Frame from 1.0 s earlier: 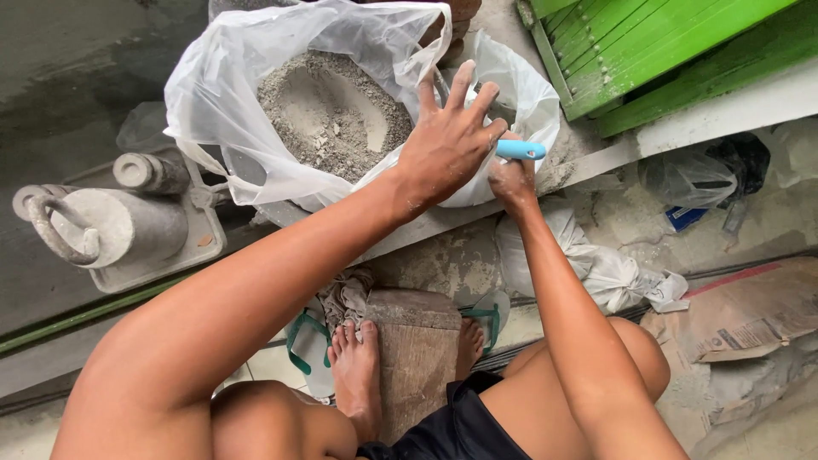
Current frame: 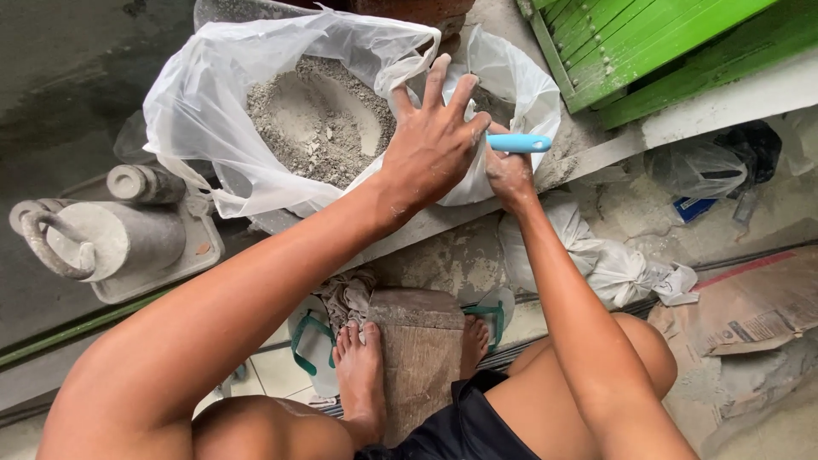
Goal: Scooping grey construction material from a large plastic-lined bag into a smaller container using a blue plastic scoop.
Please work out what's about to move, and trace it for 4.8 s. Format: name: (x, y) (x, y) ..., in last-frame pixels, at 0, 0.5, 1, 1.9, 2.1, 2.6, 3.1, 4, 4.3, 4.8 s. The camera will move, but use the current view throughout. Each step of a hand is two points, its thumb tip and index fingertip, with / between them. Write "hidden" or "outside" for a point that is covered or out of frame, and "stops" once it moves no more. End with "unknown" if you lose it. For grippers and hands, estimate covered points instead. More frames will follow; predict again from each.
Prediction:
blue plastic scoop: (496, 142) (497, 150) (546, 145) (564, 97) (458, 112) (364, 123) (372, 132) (573, 91) (501, 118) (498, 104)
large translucent plastic bag of grey sand: (294, 115) (294, 115) (294, 115) (329, 142) (314, 139) (305, 153) (306, 144) (280, 107) stops
left hand: (464, 134)/(478, 116) (457, 143)/(479, 118) (449, 133)/(475, 116) (273, 4)/outside (250, 76)/(193, 78) (186, 36)/(205, 98) (179, 6)/(185, 67) (489, 138)/(545, 112) (463, 126)/(455, 139) (456, 129)/(449, 126)
right hand: (474, 139)/(475, 125) (488, 142)/(489, 125) (581, 154)/(579, 133) (667, 144)/(615, 73) (544, 125)/(509, 61) (401, 119)/(392, 64) (381, 171)/(359, 136) (605, 105)/(620, 73) (498, 144)/(494, 112) (490, 122)/(480, 107)

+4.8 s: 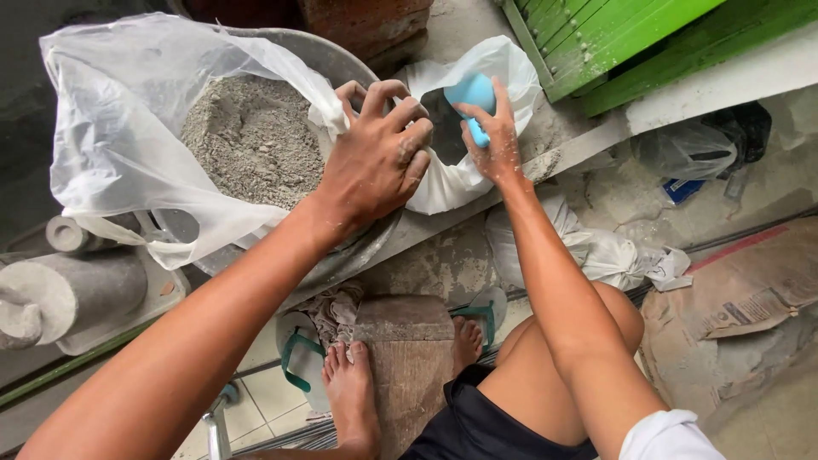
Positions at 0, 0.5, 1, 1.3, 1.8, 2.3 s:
blue plastic scoop: (473, 102) (443, 112) (460, 103) (453, 109) (461, 117) (556, 91)
left hand: (422, 145)/(415, 142) (428, 147)/(428, 128) (432, 143)/(428, 145) (435, 142)/(426, 147) (434, 139)/(423, 144) (428, 168)/(455, 138)
right hand: (466, 122)/(454, 107) (438, 136)/(428, 117) (463, 113)/(458, 93) (443, 121)/(433, 96) (487, 106)/(477, 98) (628, 98)/(599, 94)

